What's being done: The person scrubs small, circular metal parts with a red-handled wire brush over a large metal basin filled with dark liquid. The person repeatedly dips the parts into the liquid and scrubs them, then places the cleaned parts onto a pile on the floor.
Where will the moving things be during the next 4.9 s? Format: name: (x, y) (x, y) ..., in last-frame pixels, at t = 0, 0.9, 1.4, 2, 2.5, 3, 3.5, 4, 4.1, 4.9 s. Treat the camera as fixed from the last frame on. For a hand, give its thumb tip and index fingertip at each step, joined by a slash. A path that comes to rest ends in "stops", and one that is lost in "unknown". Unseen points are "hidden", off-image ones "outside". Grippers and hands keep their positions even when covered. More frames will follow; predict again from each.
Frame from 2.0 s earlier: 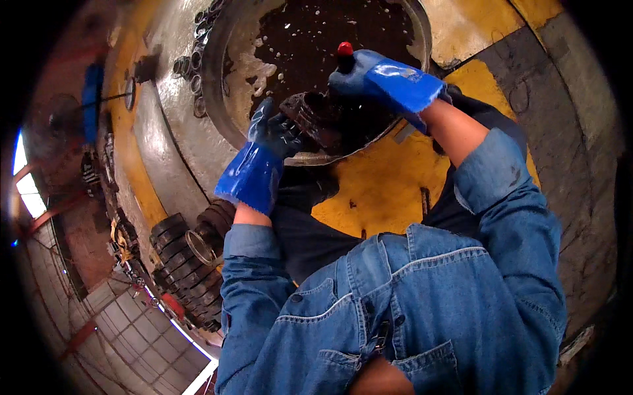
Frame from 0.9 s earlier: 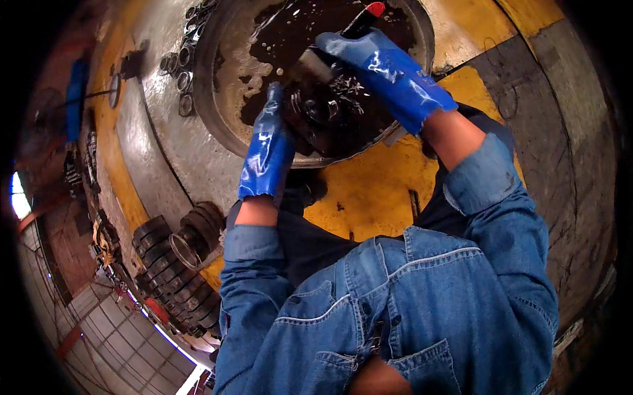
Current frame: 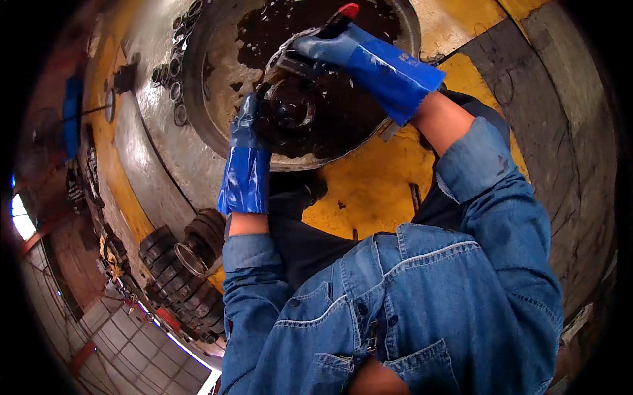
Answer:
brush with red-tipped black handle: (316, 42) (331, 49) (313, 86) (312, 64) (333, 57) (329, 61) (314, 84) (311, 50) (330, 48) (328, 46)
dark metal flange with round bore: (290, 107) (276, 103) (263, 109) (267, 109) (271, 111) (272, 116) (297, 126) (299, 116) (295, 111) (284, 107)
left hand: (241, 96)/(259, 87) (233, 99)/(256, 86) (225, 101)/(247, 90) (224, 104)/(248, 92) (221, 104)/(245, 92) (221, 106)/(244, 96) (255, 97)/(279, 92) (251, 91)/(280, 86) (243, 92)/(273, 83) (236, 95)/(267, 81)
right hand: (301, 49)/(305, 52) (314, 57)/(323, 65) (297, 98)/(299, 96) (290, 80)/(292, 77) (315, 62)/(315, 59) (315, 77)/(308, 71) (301, 100)/(294, 96) (295, 64)/(296, 65) (314, 50)/(313, 56) (320, 45)/(319, 51)

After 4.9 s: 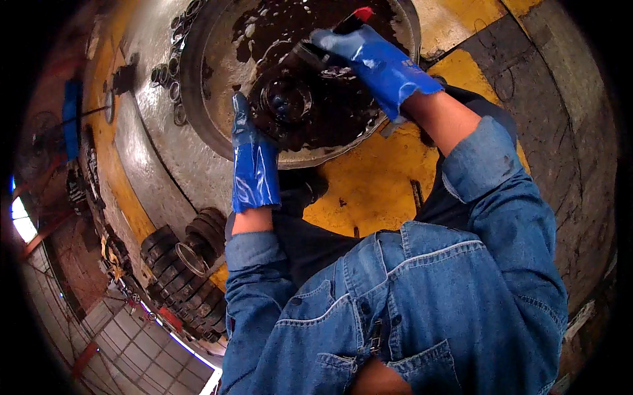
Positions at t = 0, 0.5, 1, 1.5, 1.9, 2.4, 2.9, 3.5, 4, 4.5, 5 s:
brush with red-tipped black handle: (325, 42) (314, 45) (308, 50) (324, 112) (318, 42) (330, 56) (321, 67) (304, 80) (328, 41) (360, 80) (369, 75)
dark metal flange with round bore: (283, 105) (280, 109) (293, 105) (288, 110) (292, 109) (272, 107) (267, 109) (291, 124) (295, 112) (282, 109) (289, 129)
left hand: (234, 93)/(265, 79) (237, 96)/(264, 84) (247, 96)/(272, 88) (246, 97)/(268, 88) (244, 94)/(267, 83) (232, 103)/(250, 89) (224, 101)/(244, 91) (242, 98)/(268, 95) (245, 94)/(273, 99) (225, 103)/(257, 98) (256, 112)/(277, 123)
right hand: (318, 41)/(317, 48) (305, 51)/(300, 58) (290, 55)/(297, 58) (327, 122)/(321, 119) (311, 44)/(305, 48) (314, 59)/(321, 68) (306, 75)/(310, 72) (287, 103)/(279, 99) (311, 42)/(315, 52) (342, 78)/(348, 76) (354, 75)/(356, 69)

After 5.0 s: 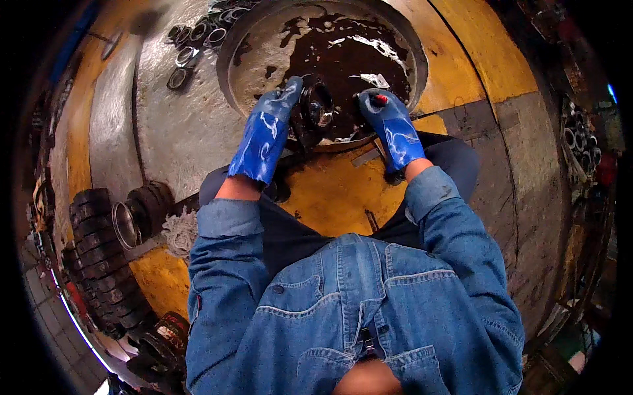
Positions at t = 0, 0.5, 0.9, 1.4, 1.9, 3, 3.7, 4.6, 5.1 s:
brush with red-tipped black handle: (375, 102) (402, 102) (399, 97) (402, 94) (399, 95) (398, 92) (395, 96) (380, 104) (371, 104)
dark metal flange with round bore: (313, 109) (340, 120) (345, 123) (353, 121) (356, 121) (354, 121) (350, 122) (337, 116) (319, 118)
left hand: (303, 80)/(300, 103) (323, 89)/(318, 107) (339, 84)/(331, 99) (342, 84)/(336, 96) (346, 90)/(340, 91) (345, 94)/(340, 96) (339, 85)/(334, 97) (332, 85)/(319, 111) (324, 85)/(312, 111)
right hand: (365, 97)/(366, 95) (371, 98)/(370, 98) (373, 95)/(374, 97) (380, 96)/(379, 98) (376, 94)/(375, 100) (375, 96)/(374, 98) (376, 101)/(374, 100) (367, 101)/(367, 99) (363, 100)/(366, 98)

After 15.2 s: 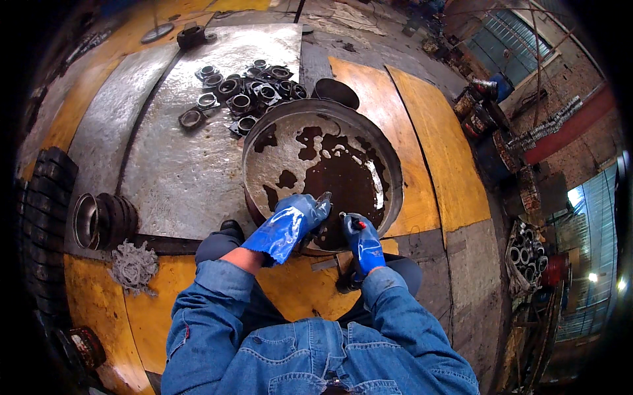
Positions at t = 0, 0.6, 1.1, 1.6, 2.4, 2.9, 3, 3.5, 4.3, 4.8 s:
brush with red-tipped black handle: (356, 223) (355, 223) (356, 224) (352, 224) (355, 219) (362, 215) (362, 212) (351, 204) (340, 220) (337, 220)
dark metal flange with round bore: (319, 222) (319, 222) (316, 223) (312, 151) hidden hidden hidden hidden hidden hidden
left hand: (333, 197)/(311, 223) (332, 197)/(313, 225) (332, 204)/(314, 223) (285, 132)/(281, 126) (312, 211)/(304, 211) (314, 210)/(312, 210) (307, 214)/(306, 212) (306, 222)/(290, 203) (294, 168)/(289, 173) (283, 169)/(273, 167)
right hand: (347, 218)/(348, 217) (347, 219)/(348, 217) (348, 220)/(349, 218) (346, 218)/(346, 218) (344, 213)/(341, 213) (349, 213)/(348, 213) (346, 211)/(345, 212) (345, 204)/(350, 206) (337, 219)/(340, 219) (334, 219)/(336, 220)

